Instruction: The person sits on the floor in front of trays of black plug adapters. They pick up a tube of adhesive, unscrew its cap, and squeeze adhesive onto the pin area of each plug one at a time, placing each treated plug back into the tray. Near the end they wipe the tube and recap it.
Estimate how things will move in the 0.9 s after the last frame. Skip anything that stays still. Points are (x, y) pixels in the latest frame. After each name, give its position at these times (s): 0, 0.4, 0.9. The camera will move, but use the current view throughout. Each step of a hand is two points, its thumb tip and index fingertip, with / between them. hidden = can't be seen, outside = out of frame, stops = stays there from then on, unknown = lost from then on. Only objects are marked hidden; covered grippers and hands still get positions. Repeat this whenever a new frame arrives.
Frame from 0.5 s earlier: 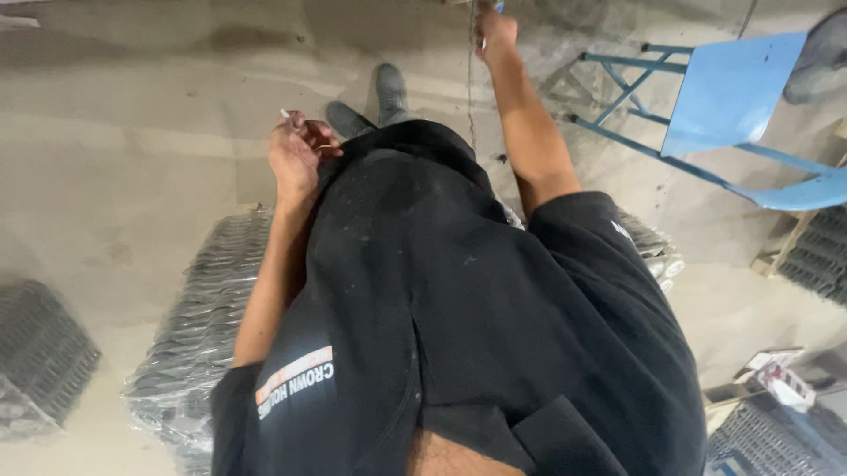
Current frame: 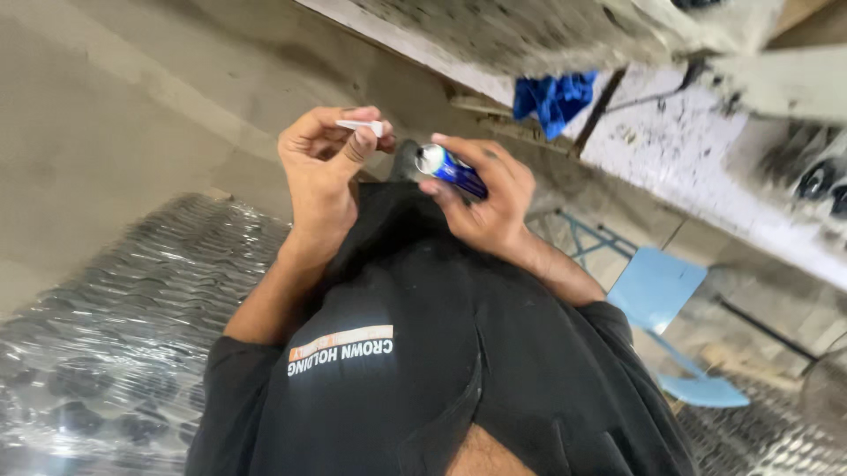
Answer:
blue adhesive tube: (453, 171) (205, 94) outside
white pointed nozzle cap: (361, 127) (135, 60) outside
left hand: (367, 137)/(365, 122) (137, 64)/(157, 60) outside
right hand: (422, 180)/(445, 141) (187, 107)/(175, 37) outside

